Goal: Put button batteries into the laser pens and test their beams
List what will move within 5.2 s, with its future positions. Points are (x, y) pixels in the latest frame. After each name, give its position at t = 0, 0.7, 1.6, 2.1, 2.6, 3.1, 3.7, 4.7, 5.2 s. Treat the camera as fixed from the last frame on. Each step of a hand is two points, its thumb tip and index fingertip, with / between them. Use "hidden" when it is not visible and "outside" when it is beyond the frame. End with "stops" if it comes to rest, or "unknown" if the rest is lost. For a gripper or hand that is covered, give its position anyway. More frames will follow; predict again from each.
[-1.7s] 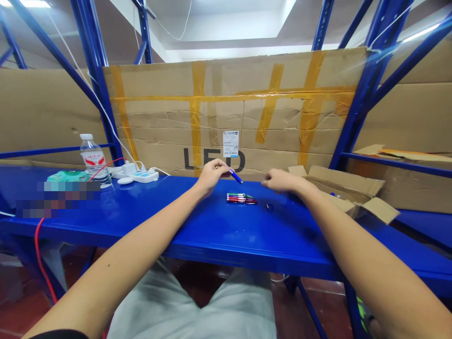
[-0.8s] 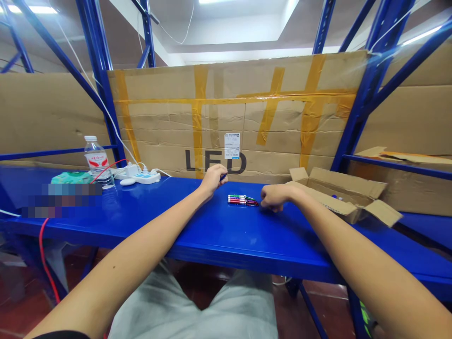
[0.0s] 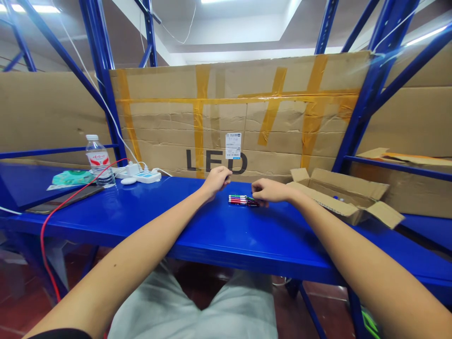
blue laser pen: (227, 179) (232, 182) (239, 186) (238, 186) (240, 184) (242, 185) (244, 184) stops
blue pen end cap with keychain clip: (256, 191) (252, 185) (245, 188) (245, 187) (245, 184) (247, 185) hidden (247, 185) (248, 182)
left hand: (232, 173)/(227, 175) (239, 175)/(233, 177) (240, 189)/(242, 186) (241, 192)/(245, 182) (241, 184)/(243, 187) (244, 188)/(241, 190) (244, 186)/(242, 190) (244, 186)/(245, 188) (244, 180)/(246, 186)
right hand: (256, 199)/(257, 198) (253, 188)/(258, 183) (243, 188)/(242, 194) (242, 188)/(250, 191) (245, 185)/(249, 191) (245, 187)/(252, 191) (246, 186)/(252, 191) (247, 185)/(253, 189) (247, 182)/(253, 188)

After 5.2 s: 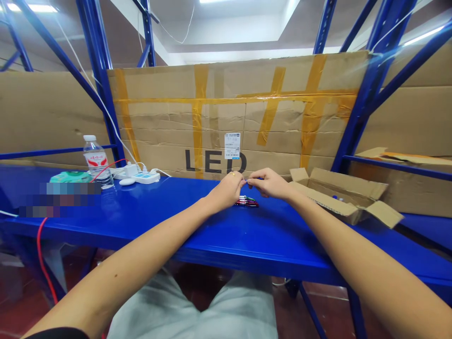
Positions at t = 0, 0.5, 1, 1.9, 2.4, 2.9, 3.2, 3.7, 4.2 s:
blue laser pen: (243, 182) (242, 183) (243, 184) (231, 184) (239, 182) (243, 180) (244, 176) (237, 179) (234, 177)
left hand: (244, 181)/(245, 186) (244, 185)/(243, 186) (242, 185)/(242, 186) (237, 176)/(238, 179) (240, 181)/(238, 186) (241, 187)/(239, 192) (241, 184)/(239, 188) (241, 177)/(233, 184) (238, 181)/(230, 185)
right hand: (246, 182)/(253, 188) (247, 184)/(253, 188) (247, 184)/(253, 188) (242, 190)/(235, 185) (242, 185)/(238, 183) (245, 183)/(239, 179) (245, 182)/(237, 172) (240, 184)/(231, 182) (239, 186)/(232, 181)

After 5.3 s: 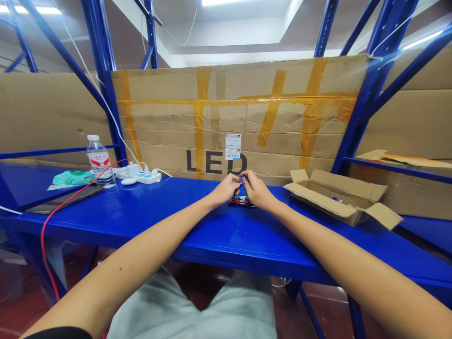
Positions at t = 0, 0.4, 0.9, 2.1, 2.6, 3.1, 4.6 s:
blue laser pen: (241, 179) (238, 179) (240, 177) (244, 179) (241, 181) (239, 185) (237, 191)
left hand: (239, 185)/(240, 182) (240, 182)/(239, 182) (234, 180)/(235, 178) (221, 170)/(229, 172) (231, 180)/(235, 179) (239, 184)/(235, 183) (242, 189)/(241, 196)
right hand: (244, 180)/(239, 177) (244, 185)/(237, 179) (247, 181)/(244, 178) (246, 180)/(248, 183) (246, 180)/(244, 184) (241, 190)/(242, 192) (246, 190)/(243, 195)

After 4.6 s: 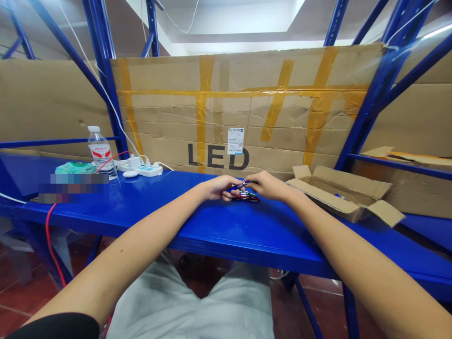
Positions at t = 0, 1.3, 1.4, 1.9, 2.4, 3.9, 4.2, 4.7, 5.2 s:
blue laser pen: (239, 186) (242, 183) (242, 183) (243, 182) (243, 181) (245, 180) (245, 180) (244, 180) (243, 176)
left hand: (244, 183)/(243, 190) (244, 182)/(239, 188) (244, 182)/(239, 188) (244, 182)/(238, 188) (245, 181)/(243, 188) (246, 182)/(245, 183) (245, 181)/(248, 182) (239, 179)/(242, 176) (236, 165)/(243, 171)
right hand: (248, 184)/(244, 189) (246, 183)/(246, 186) (246, 183)/(245, 186) (246, 184)/(248, 189) (249, 179)/(250, 183) (250, 180)/(253, 185) (247, 181)/(257, 183) (249, 183)/(256, 189) (248, 179)/(248, 185)

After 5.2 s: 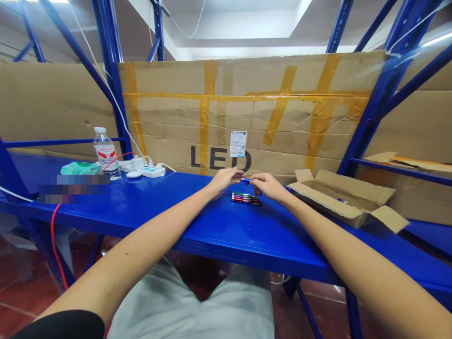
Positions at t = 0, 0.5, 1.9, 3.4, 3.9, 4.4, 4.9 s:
blue laser pen: (245, 179) (247, 180) (241, 195) hidden hidden hidden (238, 189)
left hand: (238, 168)/(244, 174) (233, 165)/(242, 178) (245, 196)/(238, 200) (235, 210)/(235, 209) (230, 206)/(234, 205) (232, 209)/(232, 208) (244, 196)/(246, 195)
right hand: (249, 182)/(249, 188) (250, 180)/(249, 185) (242, 199)/(250, 204) (254, 201)/(257, 205) (250, 197)/(251, 201) (250, 194)/(252, 199) (252, 211)/(254, 208)

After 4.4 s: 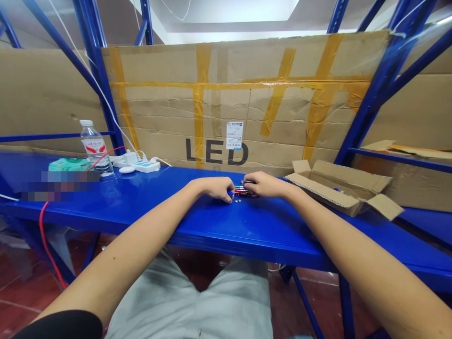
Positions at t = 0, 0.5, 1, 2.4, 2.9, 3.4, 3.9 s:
blue laser pen: hidden (236, 182) (238, 173) (236, 173) (241, 174) (237, 171) (237, 173)
left hand: (230, 202)/(229, 201) (241, 188)/(243, 188) (244, 180)/(245, 176) (235, 181)/(240, 177) (246, 181)/(250, 180) (242, 176)/(245, 177) (242, 178)/(246, 174)
right hand: (247, 187)/(250, 192) (250, 203)/(252, 201) (243, 179)/(246, 181) (248, 165)/(247, 169) (245, 167)/(244, 168) (244, 170)/(240, 166) (242, 173)/(239, 173)

